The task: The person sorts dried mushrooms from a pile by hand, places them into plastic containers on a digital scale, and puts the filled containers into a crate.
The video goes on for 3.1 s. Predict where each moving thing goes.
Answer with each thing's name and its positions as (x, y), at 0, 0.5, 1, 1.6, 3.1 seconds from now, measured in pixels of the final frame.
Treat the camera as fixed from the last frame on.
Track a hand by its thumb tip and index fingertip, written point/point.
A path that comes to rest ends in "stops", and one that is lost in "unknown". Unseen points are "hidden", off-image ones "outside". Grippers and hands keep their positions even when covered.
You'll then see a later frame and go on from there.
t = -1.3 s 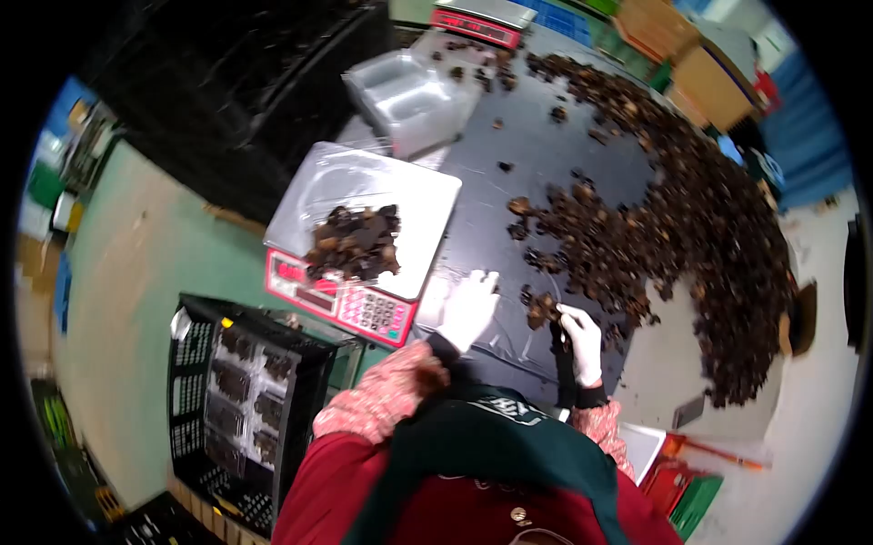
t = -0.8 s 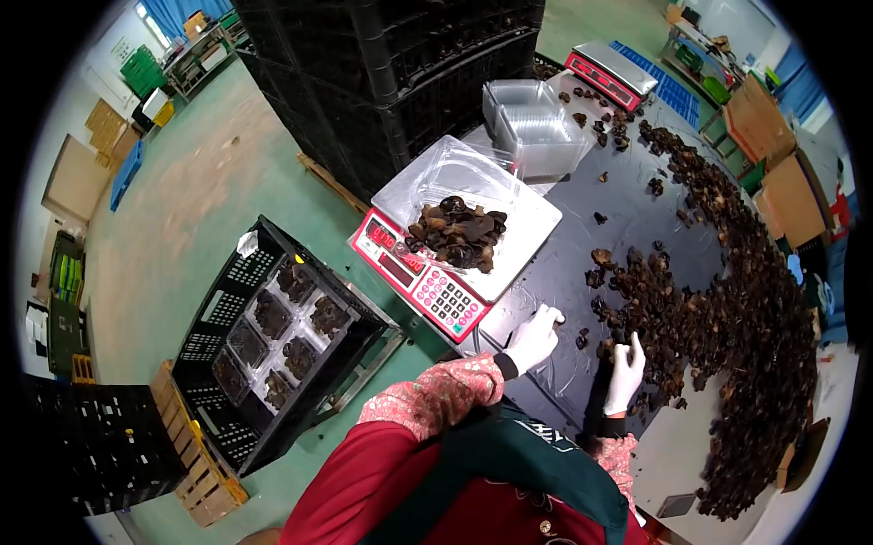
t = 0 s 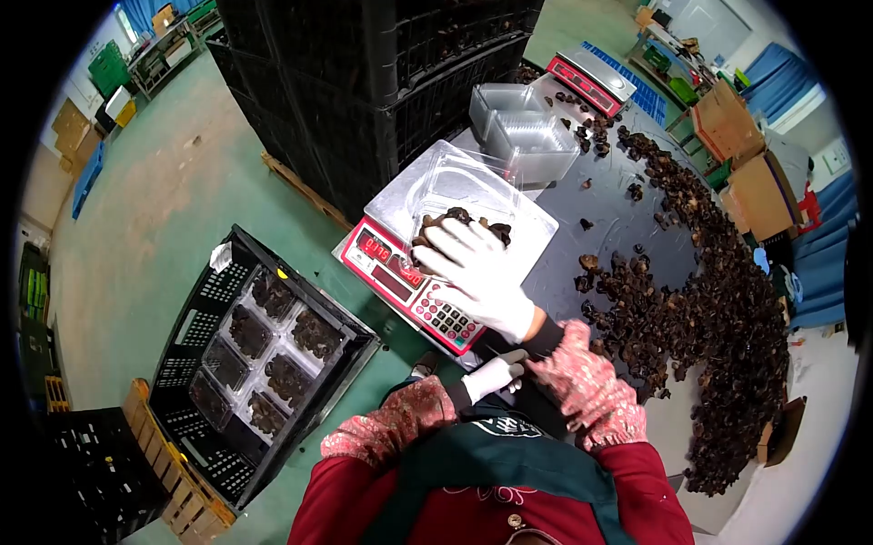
clear plastic clamshell container of mushrooms: (464, 223) (464, 223) (464, 223) (464, 223) (474, 239)
left hand: (523, 370)/(530, 367) (551, 359)/(558, 351) (422, 308)/(425, 300) (378, 298)/(378, 281) (415, 260)/(427, 256)
right hand: (438, 292)/(429, 247) (560, 366)/(559, 353) (572, 321)/(574, 307) (464, 269)/(469, 250) (524, 268)/(516, 289)

